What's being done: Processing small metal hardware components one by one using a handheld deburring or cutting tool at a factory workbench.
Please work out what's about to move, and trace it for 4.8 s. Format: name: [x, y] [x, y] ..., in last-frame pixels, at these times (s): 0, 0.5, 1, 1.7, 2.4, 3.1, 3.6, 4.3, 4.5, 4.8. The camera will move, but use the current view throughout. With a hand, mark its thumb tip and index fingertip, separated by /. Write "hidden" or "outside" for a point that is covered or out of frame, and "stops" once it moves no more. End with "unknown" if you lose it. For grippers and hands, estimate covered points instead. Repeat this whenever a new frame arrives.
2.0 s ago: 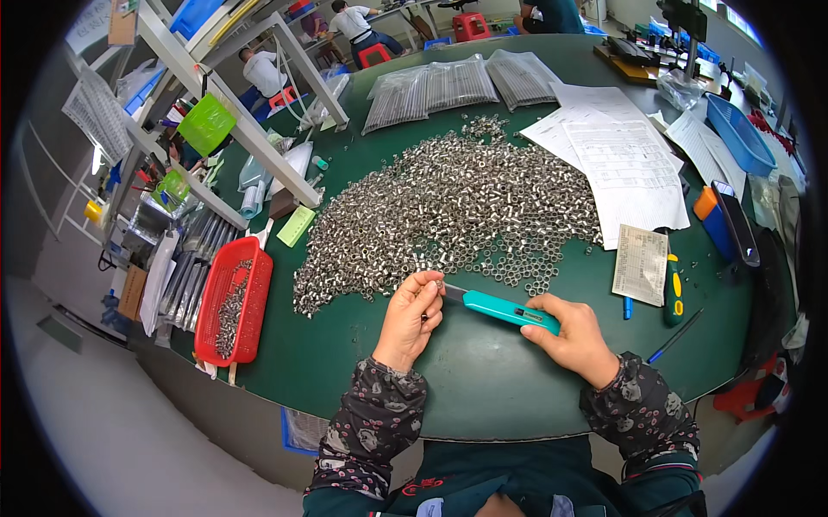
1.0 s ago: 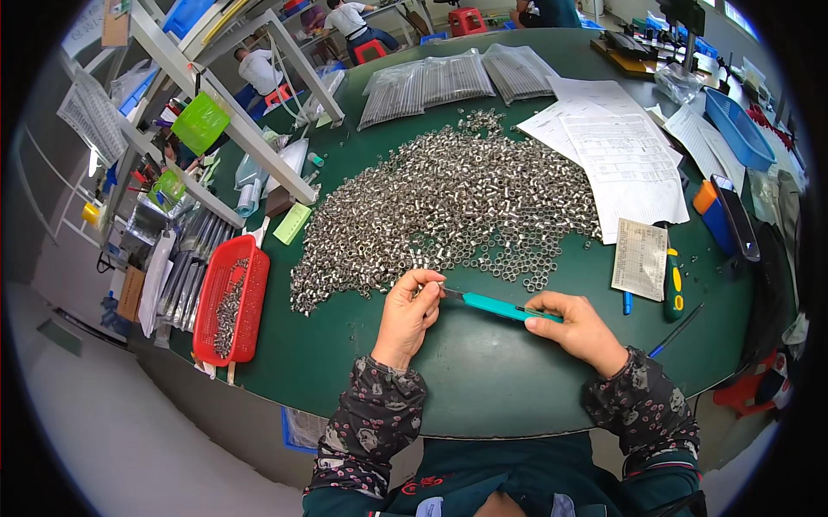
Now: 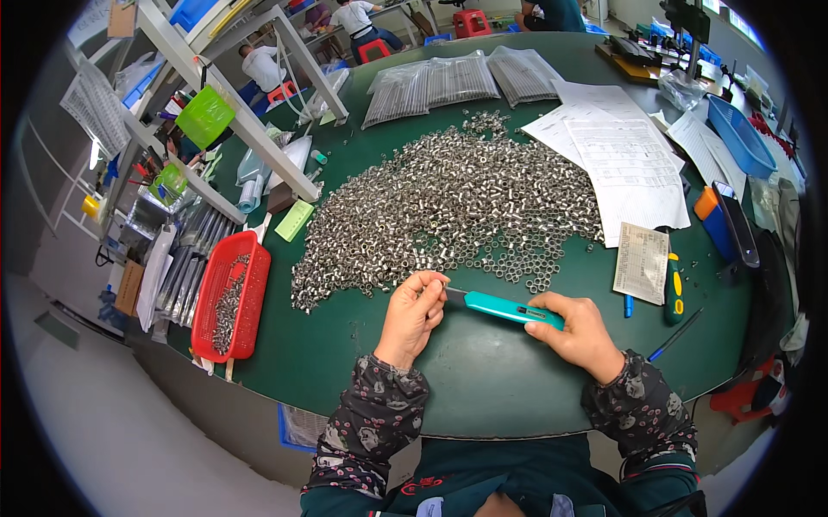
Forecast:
right hand: [530, 328]/[534, 309] [532, 324]/[538, 300] [531, 326]/[537, 303] [525, 330]/[529, 313] [528, 327]/[535, 308] [532, 328]/[537, 305] [538, 317]/[543, 294] [527, 326]/[533, 308] stops

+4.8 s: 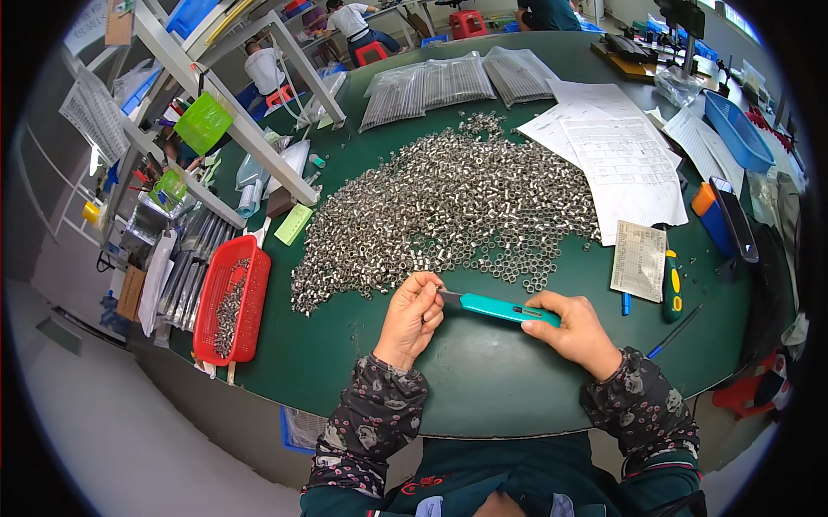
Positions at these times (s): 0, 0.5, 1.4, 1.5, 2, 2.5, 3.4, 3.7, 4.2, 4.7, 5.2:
teal utility knife: [502, 310] [501, 302] [509, 302] [509, 300] [506, 307] [507, 301] [505, 300] [515, 290] [527, 271] [543, 247] [539, 247]
handful of small metal rings: [435, 292] [437, 291] [423, 296] [425, 294] [437, 292] [433, 284] [435, 287] [394, 300] hidden hidden hidden
left hand: [428, 283]/[435, 283] [429, 282]/[440, 285] [422, 279]/[431, 272] [424, 278]/[433, 273] [431, 283]/[441, 284] [425, 279]/[436, 274] [428, 277]/[442, 284] [386, 272]/[397, 274] [212, 296]/[222, 300] [427, 291]/[441, 262] [524, 293]/[522, 284]
right hand: [524, 327]/[530, 313] [532, 319]/[539, 297] [532, 323]/[538, 297] [532, 323]/[537, 299] [526, 329]/[531, 306] [529, 323]/[535, 300] [527, 322]/[534, 299] [536, 319]/[541, 296] [545, 300]/[553, 280] [558, 282]/[559, 271] [554, 281]/[556, 266]

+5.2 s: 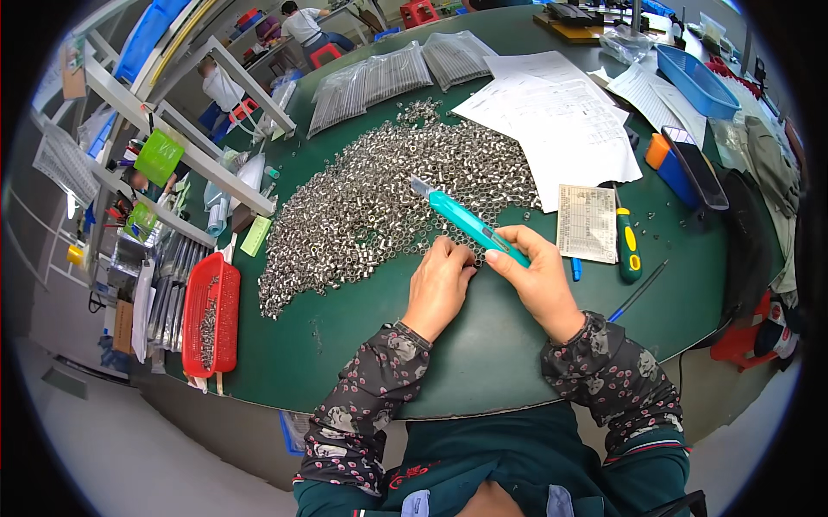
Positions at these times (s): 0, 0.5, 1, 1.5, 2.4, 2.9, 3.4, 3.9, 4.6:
teal utility knife: [470, 224] [452, 263] [450, 280] [452, 275] [448, 275] [452, 275] [453, 280] [452, 284] [453, 271]
left hand: [471, 272]/[467, 262] [375, 262]/[388, 261] [376, 262]/[388, 260] [378, 261]/[390, 256] [377, 262]/[392, 270] [369, 260]/[385, 259] [374, 261]/[388, 260] [384, 264]/[391, 264] [372, 261]/[387, 259]
right hand: [488, 256]/[492, 241] [476, 282]/[478, 265] [473, 297]/[474, 277] [476, 294]/[478, 269] [474, 296]/[475, 269] [477, 295]/[479, 270] [475, 299]/[477, 274] [474, 301]/[475, 282] [478, 290]/[481, 265]

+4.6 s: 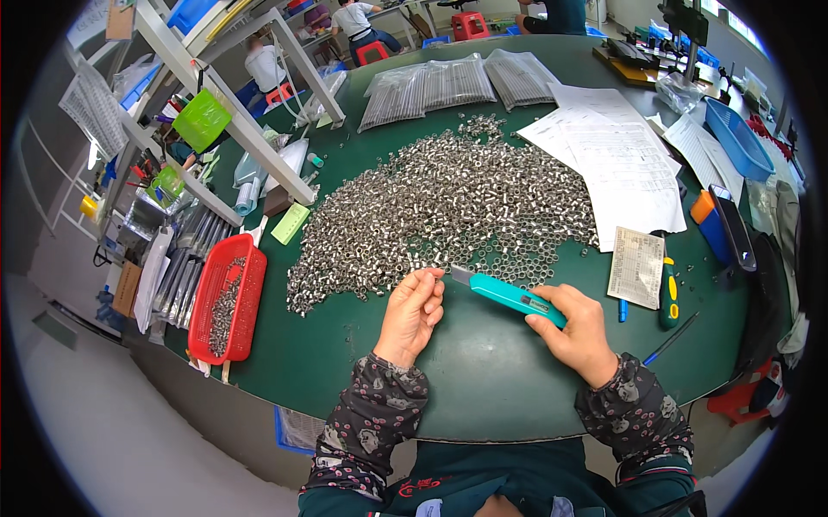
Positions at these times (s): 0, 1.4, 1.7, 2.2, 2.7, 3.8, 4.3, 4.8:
teal utility knife: [510, 296] [504, 309] [549, 247] [536, 255] [510, 294] [503, 308] stops
handful of small metal rings: [436, 275] [442, 286] [453, 296] [446, 285] [440, 274] [440, 287] stops
left hand: [423, 273]/[439, 273] [429, 277]/[443, 279] [457, 279]/[465, 284] [515, 290]/[509, 281] [429, 282]/[436, 271] [432, 281]/[441, 281] [433, 282]/[441, 288] [432, 282]/[440, 292]
right hand: [532, 318]/[538, 294] [527, 327]/[531, 304] [561, 281]/[564, 264] [553, 288]/[557, 268] [530, 316]/[533, 297] [526, 326]/[530, 304] stops

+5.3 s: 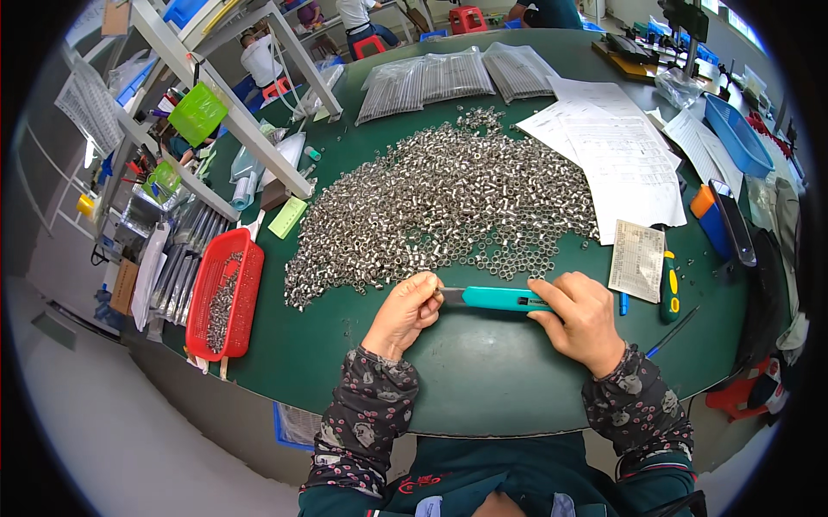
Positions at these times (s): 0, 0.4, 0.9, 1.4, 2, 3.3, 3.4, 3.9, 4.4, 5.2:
teal utility knife: [501, 299] [510, 296] [508, 300] [503, 305] [506, 299] [507, 304] [507, 304] [509, 294] [506, 302] [546, 248]
handful of small metal rings: [437, 290] [439, 273] [440, 276] [439, 283] [440, 282] [442, 279] [442, 282] [436, 271] [438, 275] hidden
left hand: [433, 278]/[440, 292] [430, 274]/[436, 268] [431, 274]/[436, 267] [432, 273]/[438, 272] [430, 273]/[441, 277] [434, 274]/[447, 272] [436, 275]/[448, 274] [426, 271]/[434, 268] [434, 275]/[435, 268] [507, 295]/[500, 290]
right hand: [537, 313]/[541, 285] [532, 318]/[537, 292] [529, 320]/[532, 298] [525, 325]/[527, 311] [531, 317]/[536, 293] [529, 326]/[534, 305] [530, 324]/[536, 302] [531, 319]/[539, 296] [529, 324]/[534, 304] [558, 282]/[568, 263]

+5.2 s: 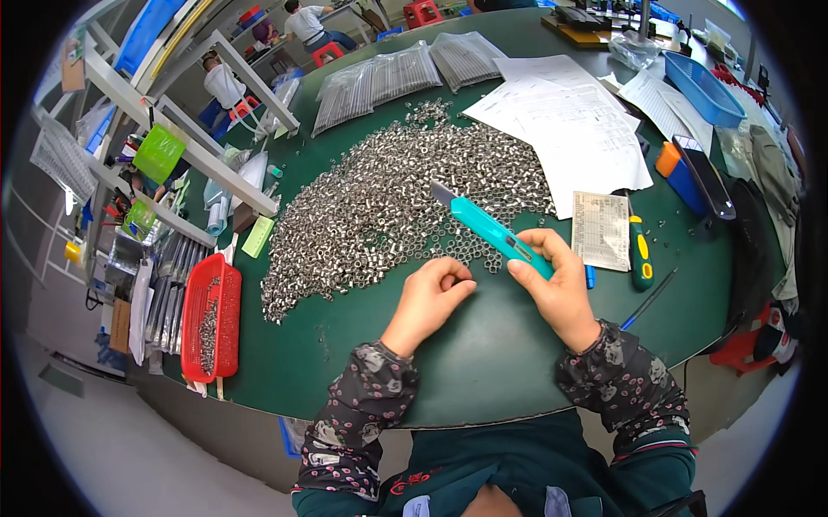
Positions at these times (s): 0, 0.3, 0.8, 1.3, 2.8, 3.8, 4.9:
teal utility knife: [493, 231] [486, 236] [468, 274] [461, 293] stops
left hand: [467, 284]/[459, 280] [495, 272]/[474, 273] [386, 274]/[387, 273] [386, 273]/[395, 271] [388, 277]/[395, 292] [386, 280]/[393, 293] [388, 282]/[391, 275]
right hand: [510, 264]/[520, 243] [503, 270]/[514, 247] [490, 295]/[497, 274] [485, 310]/[489, 293] [488, 311]/[489, 290] [499, 306]/[496, 279] [485, 311]/[489, 295]

